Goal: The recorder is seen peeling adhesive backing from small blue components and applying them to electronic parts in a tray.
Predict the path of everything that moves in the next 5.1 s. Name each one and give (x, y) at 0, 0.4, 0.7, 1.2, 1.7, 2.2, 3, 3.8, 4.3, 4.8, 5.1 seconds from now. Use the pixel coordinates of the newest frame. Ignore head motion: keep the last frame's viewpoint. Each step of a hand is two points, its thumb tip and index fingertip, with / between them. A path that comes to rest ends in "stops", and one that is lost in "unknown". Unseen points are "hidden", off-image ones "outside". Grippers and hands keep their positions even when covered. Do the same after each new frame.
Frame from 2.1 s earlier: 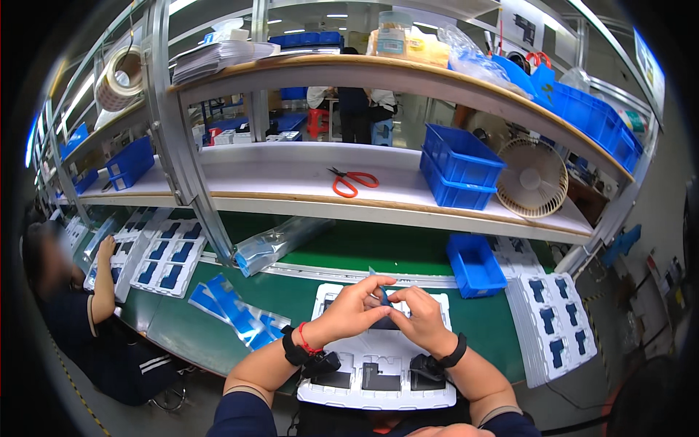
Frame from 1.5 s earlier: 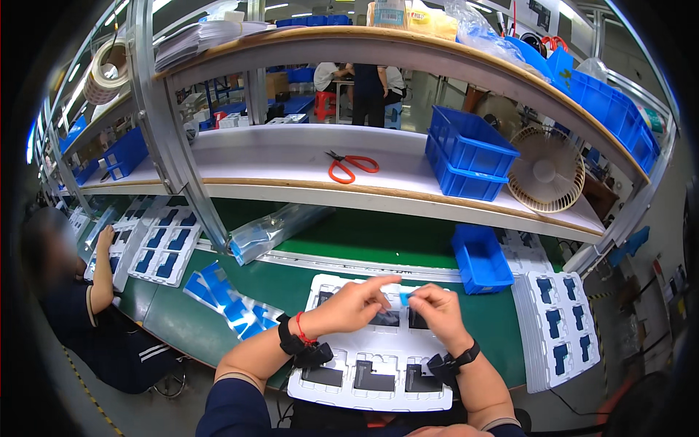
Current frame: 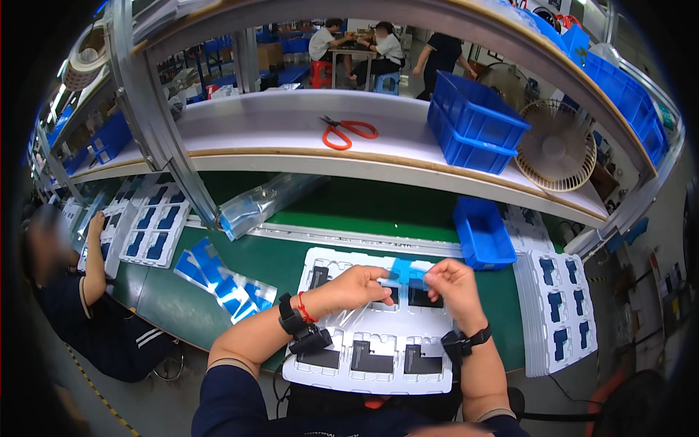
blue L-shaped film piece: (407, 273) (427, 279) (428, 291) stops
clear backing strip: (355, 311) (349, 318) stops
right hand: (426, 276)/(430, 276) (444, 277)/(448, 280) (444, 289)/(449, 292) (443, 290)/(446, 293) (442, 292)/(444, 294) (441, 295)/(445, 295) (445, 289)/(449, 293) (443, 291)/(448, 295) (443, 289)/(447, 293) (441, 296)/(445, 297) (441, 299)/(449, 283)

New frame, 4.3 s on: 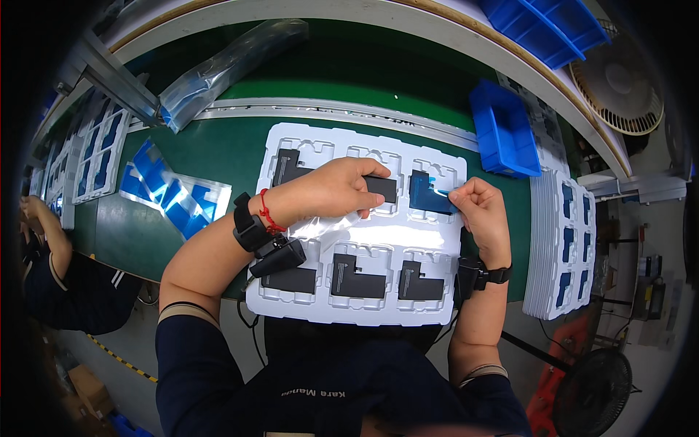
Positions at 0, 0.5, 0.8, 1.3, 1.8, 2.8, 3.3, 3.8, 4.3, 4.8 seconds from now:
clear backing strip: (325, 228) (326, 230) (327, 226) (344, 269) (376, 342) hidden hidden hidden hidden hidden
clear strip of blue films: (169, 188) (169, 188) (169, 188) (169, 188) (169, 188) (169, 188) (169, 188) (176, 182) (141, 154) (385, 180)
left hand: (381, 202)/(385, 179) (380, 205)/(383, 182) (381, 200)/(385, 178) (397, 309)/(441, 290) outside outside (232, 259)/(223, 224) (208, 220)/(198, 199) (125, 158)/(119, 151) (394, 216)/(389, 206)
right hand: (451, 192)/(456, 199) (447, 199)/(451, 201) (446, 204)/(459, 186) (382, 325)/(391, 282) (443, 325)/(437, 319) (451, 284)/(450, 287) (463, 286)/(461, 287) (464, 279)/(466, 273) (471, 307)/(476, 301) (444, 277)/(458, 254)

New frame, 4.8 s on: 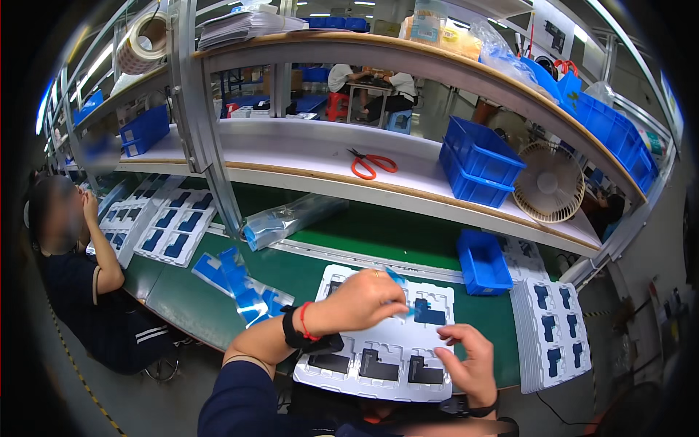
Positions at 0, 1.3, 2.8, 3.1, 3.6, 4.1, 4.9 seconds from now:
blue L-shaped film piece: hidden (437, 349) (424, 371) stops
left hand: (403, 312)/(400, 306) (403, 311)/(410, 306) (395, 306)/(415, 283) (395, 307)/(415, 284) (395, 307)/(416, 284) (395, 305)/(415, 284) (401, 320)/(422, 284)
right hand: (437, 350)/(444, 333) (443, 351)/(462, 334) (447, 374)/(450, 377) (445, 376)/(448, 378) (444, 378)/(446, 379) (440, 379)/(445, 380) (408, 322)/(417, 301)

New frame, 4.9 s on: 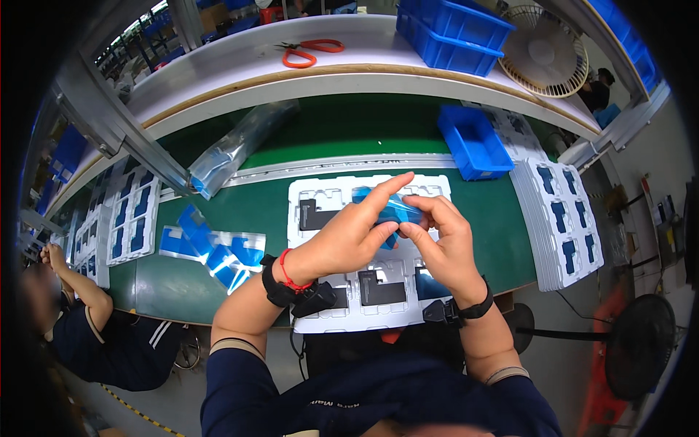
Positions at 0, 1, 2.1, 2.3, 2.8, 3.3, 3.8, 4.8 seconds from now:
clear strip of blue films: (387, 210) (373, 187) (381, 208) (374, 213) (366, 177) (299, 135) (292, 126) (297, 127)
left hand: (392, 230)/(408, 179) (379, 188)/(384, 192) (386, 187)/(398, 185) (371, 174)/(384, 186) (386, 215)/(382, 208) (320, 157)/(332, 146) (295, 141)/(305, 117) (302, 142)/(311, 121)
right hand: (402, 230)/(406, 202) (415, 205)/(430, 182) (401, 225)/(404, 220) (409, 227)/(414, 223) (396, 210)/(406, 163) (402, 195)/(407, 200) (399, 207)/(403, 212) (399, 211)/(403, 213)

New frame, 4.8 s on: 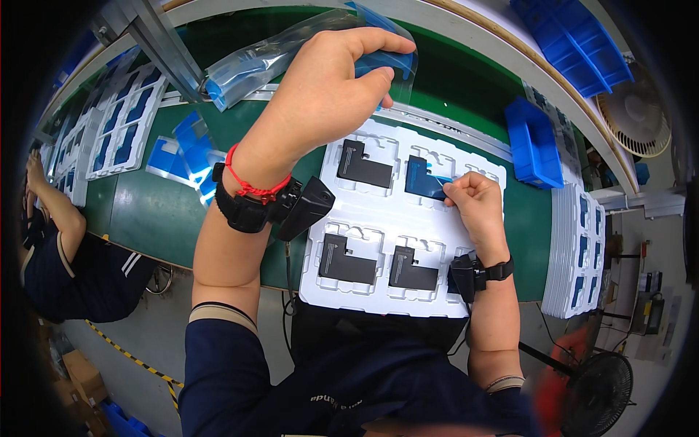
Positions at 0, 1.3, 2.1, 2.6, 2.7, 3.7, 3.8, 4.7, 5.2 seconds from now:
clear strip of blue films: (388, 52) (390, 55) (394, 56) (394, 56) (396, 56) (462, 149) (456, 171) (454, 158) (453, 182)
blue L-shaped film piece: hidden hidden hidden hidden hidden hidden hidden (495, 186) (466, 207)
left hand: (390, 72)/(408, 52) (391, 77)/(411, 56) (397, 79)/(416, 60) (394, 79)/(414, 60) (395, 80)/(415, 60) (441, 170)/(476, 113) (444, 182)/(485, 124) (462, 177)/(449, 166) (454, 198)/(443, 184)
right hand: (446, 187)/(449, 191) (452, 188)/(456, 192) (449, 187)/(453, 195) (446, 187)/(450, 193) (446, 187)/(449, 194) (461, 182)/(491, 145) (457, 187)/(470, 161) (486, 204)/(526, 171) (481, 219)/(487, 219)

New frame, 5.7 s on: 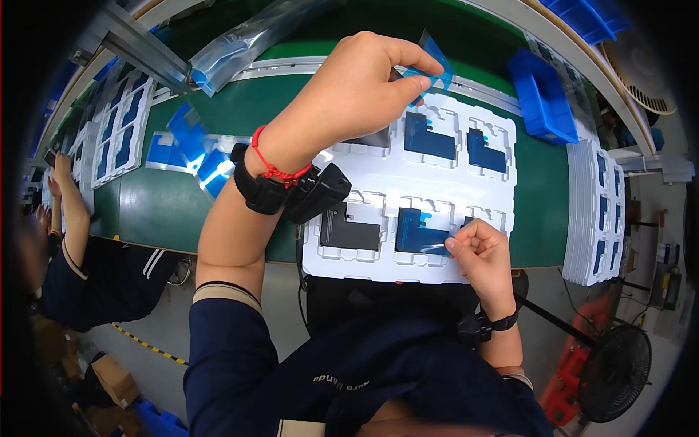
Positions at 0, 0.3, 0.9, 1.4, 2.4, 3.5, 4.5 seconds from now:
clear strip of blue films: (430, 68) (430, 69) (429, 71) (429, 69) (451, 138) (441, 104) (438, 122)
blue L-shaped film piece: hidden hidden hidden hidden (454, 143) (506, 130) (478, 117)
left hand: (428, 84)/(433, 71) (421, 83)/(431, 71) (421, 82)/(432, 72) (423, 82)/(430, 70) (450, 156)/(480, 101) (427, 100)/(442, 85) (456, 108)/(441, 117)
right hand: (449, 241)/(456, 245) (448, 243)/(455, 246) (446, 244)/(452, 245) (443, 243)/(451, 247) (450, 167)/(467, 151) (527, 146)/(516, 162) (498, 137)/(495, 117)

